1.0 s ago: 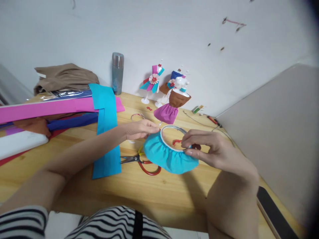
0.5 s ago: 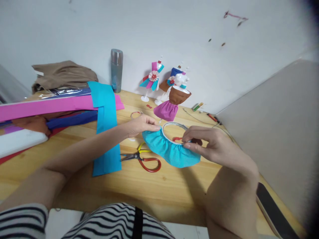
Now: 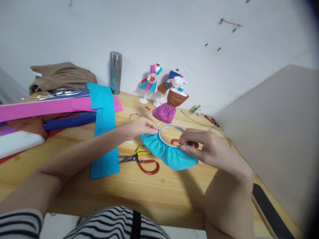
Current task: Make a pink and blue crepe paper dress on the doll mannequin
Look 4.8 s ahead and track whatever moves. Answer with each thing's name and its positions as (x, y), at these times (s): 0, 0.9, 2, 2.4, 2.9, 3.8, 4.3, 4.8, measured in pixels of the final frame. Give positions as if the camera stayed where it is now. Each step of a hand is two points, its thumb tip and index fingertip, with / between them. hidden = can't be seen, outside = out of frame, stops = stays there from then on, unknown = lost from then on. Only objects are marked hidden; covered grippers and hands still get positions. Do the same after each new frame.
gathered blue crepe paper skirt: (167, 154) (172, 149) (170, 132) (169, 132) (164, 138) (163, 138) (167, 134) (164, 129)
thin white tape roll: (172, 136) (177, 132) (180, 123) (182, 121) (180, 129) (180, 131) (187, 123) (185, 120)
left hand: (159, 133)/(159, 134) (162, 130)/(158, 129) (159, 124)/(156, 123) (156, 118)/(153, 118) (155, 119)/(151, 117) (152, 125)/(150, 122) (155, 123)/(151, 121) (153, 116)/(149, 114)
right hand: (178, 144)/(181, 150) (182, 140)/(184, 146) (182, 125)/(186, 129) (186, 128)/(185, 131) (195, 137)/(182, 138) (186, 135)/(179, 136) (192, 128)/(186, 131) (190, 125)/(182, 128)

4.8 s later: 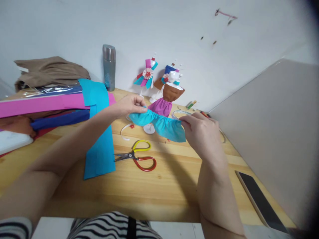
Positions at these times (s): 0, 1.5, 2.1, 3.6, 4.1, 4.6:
gathered blue crepe paper skirt: (159, 125) (151, 140) (155, 129) (151, 147) (150, 145) (166, 145)
thin white tape roll: (180, 115) (166, 134) (172, 119) (160, 128) (162, 128) (174, 124)
left hand: (149, 112)/(145, 110) (143, 121)/(142, 117) (142, 112)/(140, 106) (146, 124)/(145, 118) (149, 121)/(147, 116) (160, 120)/(166, 117)
right hand: (186, 120)/(178, 123) (171, 137)/(165, 141) (181, 126)/(176, 129) (174, 141)/(164, 142) (175, 141)/(166, 144) (186, 135)/(181, 137)

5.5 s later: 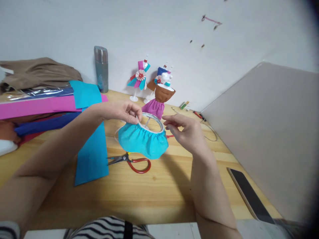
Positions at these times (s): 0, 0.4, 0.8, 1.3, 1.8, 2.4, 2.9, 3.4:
gathered blue crepe paper skirt: (142, 142) (124, 145) (132, 157) (134, 167) (133, 180) stops
thin white tape roll: (151, 123) (135, 127) (146, 141) (148, 151) (142, 159) stops
left hand: (138, 128)/(138, 123) (121, 128)/(121, 125) (134, 141)/(136, 138) (136, 151)/(138, 147) (131, 155)/(149, 146) (145, 113)/(145, 113) (147, 116)/(147, 116) (148, 118)/(148, 119)
right hand: (169, 125)/(160, 119) (164, 118)/(164, 121) (156, 131)/(157, 131) (160, 137)/(160, 137) (155, 135)/(156, 134) (153, 121)/(155, 123) (153, 119)/(157, 124) (174, 108)/(176, 104)

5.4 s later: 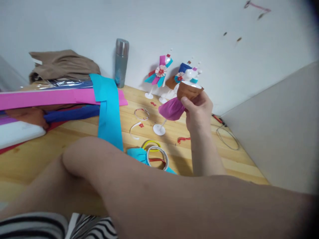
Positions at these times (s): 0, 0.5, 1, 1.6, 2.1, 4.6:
doll mannequin with brown top and pink skirt: (180, 100) (187, 99) (181, 100) (188, 99) (183, 102) (187, 104)
right hand: (183, 97)/(192, 87) (180, 99)/(189, 91) (181, 97)/(181, 95) (185, 99)/(188, 92) (180, 108)/(180, 101) (178, 128)/(175, 123)

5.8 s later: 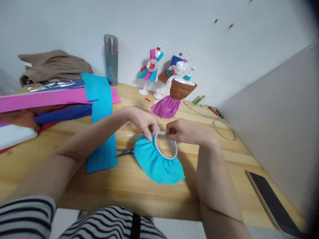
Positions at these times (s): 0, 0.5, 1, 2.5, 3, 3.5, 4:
gathered blue crepe paper skirt: (155, 165) (165, 148) (166, 132) (168, 124) (169, 124) (168, 122) (169, 125)
thin white tape roll: (166, 145) (181, 135) (188, 120) (194, 114) stops
left hand: (149, 147)/(147, 141) (157, 128)/(151, 129) (152, 113)/(147, 115) (153, 106)/(148, 110) (154, 106)/(147, 109) (153, 105)/(147, 107) (153, 109)/(146, 112)
right hand: (171, 137)/(171, 140) (188, 130)/(191, 132) (200, 120)/(207, 123) (211, 113)/(203, 107) (212, 114)/(204, 108) (210, 112)/(202, 107) (209, 112)/(201, 108)

